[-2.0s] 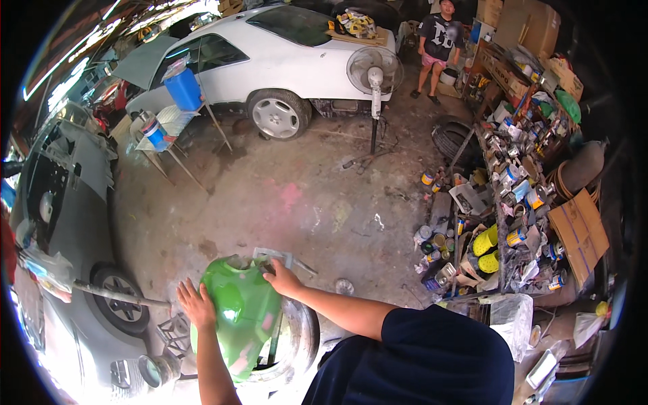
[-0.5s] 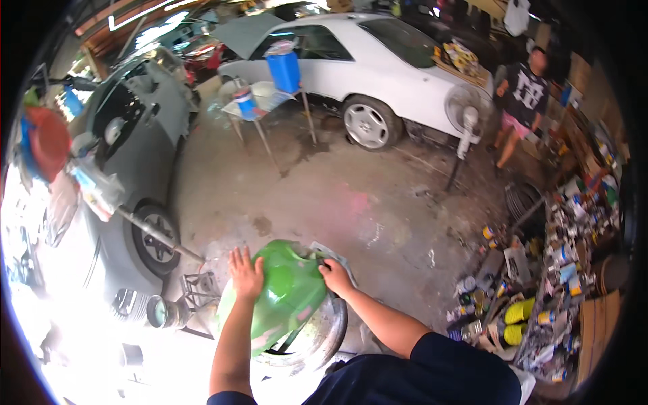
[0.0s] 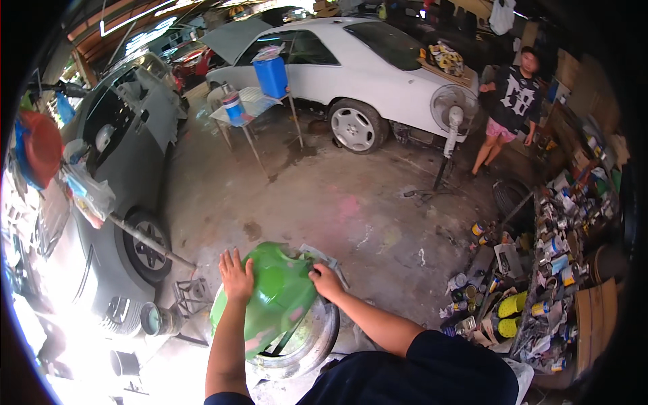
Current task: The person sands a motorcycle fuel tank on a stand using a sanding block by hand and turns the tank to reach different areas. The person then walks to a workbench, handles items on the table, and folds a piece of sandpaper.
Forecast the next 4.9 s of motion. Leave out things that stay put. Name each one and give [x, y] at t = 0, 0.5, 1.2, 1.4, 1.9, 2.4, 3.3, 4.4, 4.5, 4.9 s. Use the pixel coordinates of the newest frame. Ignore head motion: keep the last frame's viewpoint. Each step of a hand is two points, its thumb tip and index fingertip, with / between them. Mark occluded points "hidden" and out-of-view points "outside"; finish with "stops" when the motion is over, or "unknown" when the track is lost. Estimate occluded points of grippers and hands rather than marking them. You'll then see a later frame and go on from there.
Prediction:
black sanding block: [315, 270] [303, 277] [298, 275] [311, 267] [308, 281] [317, 270] [314, 282] [304, 274] [301, 272] [315, 270]
right hand: [310, 273]/[315, 266] [300, 277]/[306, 269] [296, 278]/[297, 267] [306, 270]/[308, 262] [303, 281]/[307, 271] [311, 273]/[315, 268] [308, 283]/[312, 273] [300, 275]/[305, 267] [300, 274]/[303, 265] [304, 275]/[308, 268]

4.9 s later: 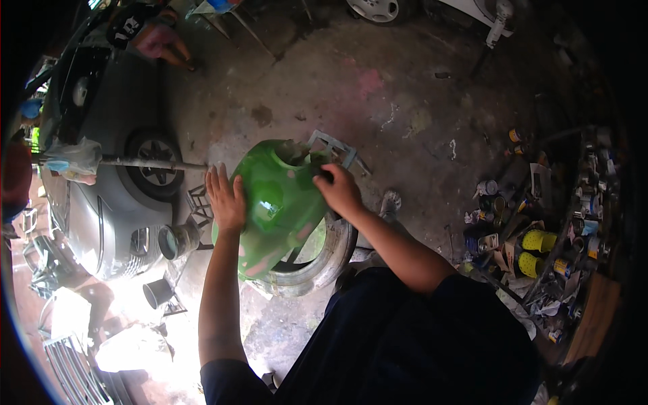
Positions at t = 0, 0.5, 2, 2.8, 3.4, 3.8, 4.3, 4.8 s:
black sanding block: [326, 175] [314, 189] [280, 191] [275, 179] [387, 208] [325, 183] [317, 188] [289, 211]
left hand: [238, 179]/[221, 166] [236, 180]/[220, 166] [239, 174]/[219, 165] [239, 173]/[219, 163] [232, 175]/[214, 169] [227, 179]/[212, 171] [217, 174]/[206, 155] [216, 174]/[201, 153]
right hand: [311, 183]/[316, 172] [310, 191]/[314, 177] [282, 197]/[273, 182] [278, 187]/[271, 172] [374, 199]/[370, 191] [331, 195]/[312, 184] [324, 185]/[309, 190] [298, 208]/[283, 217]

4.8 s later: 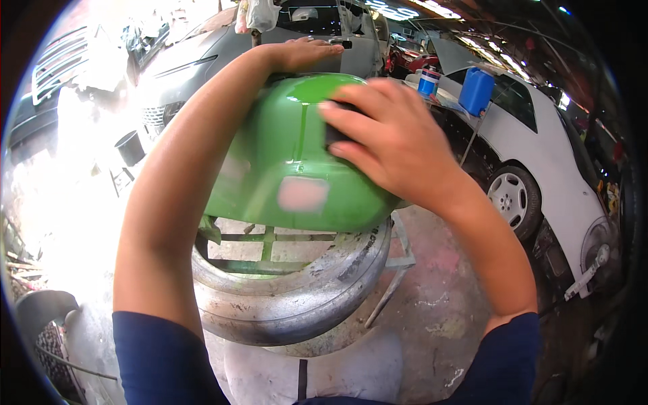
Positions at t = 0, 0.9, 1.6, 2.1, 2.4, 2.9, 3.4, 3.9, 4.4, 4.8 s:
black sanding block: [344, 126] [318, 119] [388, 141] [355, 145] [448, 215] [428, 295] [418, 290] [418, 297] [418, 301] [437, 278]
left hand: [323, 64]/[338, 48] [338, 61]/[345, 54] [338, 56]/[339, 55] [348, 58]/[340, 52] [339, 64]/[334, 50] [339, 142]/[347, 52] [285, 161]/[254, 72] [290, 156]/[267, 61] [367, 159]/[377, 56] [277, 147]/[258, 54]
right hand: [348, 151]/[332, 111] [307, 151]/[284, 128] [380, 164]/[367, 133] [366, 171]/[338, 135] [441, 234]/[460, 198] [421, 300]/[438, 281] [411, 295]/[428, 275] [411, 301]/[428, 283] [412, 304]/[428, 286] [428, 283]/[449, 260]

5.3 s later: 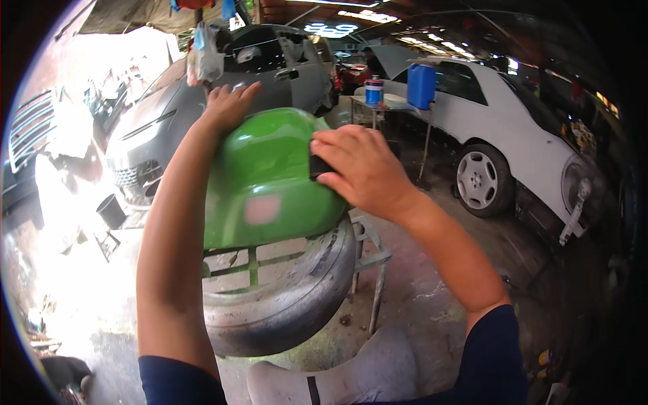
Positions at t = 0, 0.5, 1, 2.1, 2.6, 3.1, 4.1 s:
black sanding block: [326, 160] [291, 154] [362, 161] [265, 149] [253, 145] [260, 154] [289, 137]
left hand: [246, 97]/[254, 83] [242, 108]/[248, 90] [238, 99]/[241, 86] [254, 108]/[261, 95] [257, 107]/[261, 97] [259, 98]/[259, 97] [256, 103]/[258, 98]
right hand: [322, 182]/[314, 146] [284, 174]/[275, 150] [347, 178]/[354, 154] [248, 179]/[232, 157] [246, 177]/[228, 158] [247, 183]/[234, 166] [282, 151]/[268, 128]

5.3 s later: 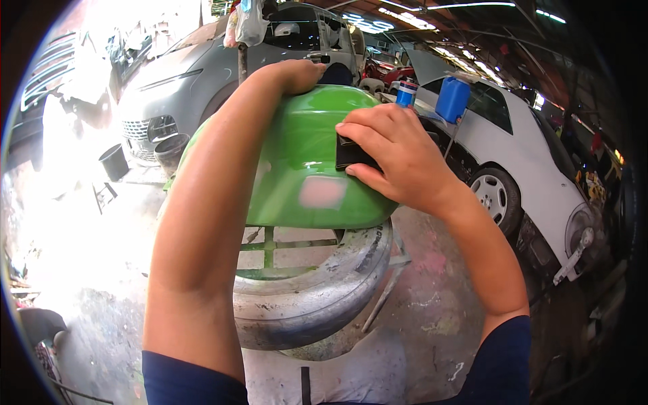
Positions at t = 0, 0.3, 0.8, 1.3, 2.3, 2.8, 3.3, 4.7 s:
black sanding block: [357, 151] [330, 140] [412, 187] [394, 197] [398, 200] [397, 190] [364, 198] [319, 203]
left hand: [316, 74]/[321, 67] [324, 73]/[318, 70] [302, 75]/[306, 68] [298, 69]/[302, 65] [311, 69]/[307, 65] [317, 71]/[318, 66] [321, 69]/[311, 67] [317, 74]/[321, 67]
right hand: [359, 169]/[345, 133] [309, 165]/[294, 135] [411, 203]/[414, 163] [383, 215]/[382, 182] [398, 212]/[383, 198] [396, 207]/[385, 191] [364, 227]/[347, 220] [301, 241]/[282, 231]

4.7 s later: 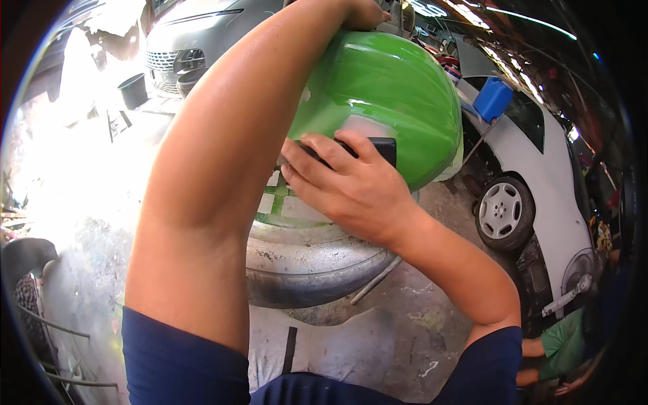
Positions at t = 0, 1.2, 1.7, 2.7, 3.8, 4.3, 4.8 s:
black sanding block: [352, 154] [436, 169] [401, 182] [452, 138] [409, 285] [389, 275] [381, 270]
left hand: [370, 25]/[374, 20] [365, 17]/[361, 13] [378, 14]/[356, 17] [365, 16]/[372, 13] [356, 3]/outside [426, 111]/[442, 26] [369, 101]/[383, 4]
right hand: [322, 192]/[302, 176] [420, 192]/[414, 175] [413, 184]/[416, 161] [433, 165]/[438, 140] [425, 280]/[430, 280] [401, 268]/[398, 269] [392, 263]/[388, 264]

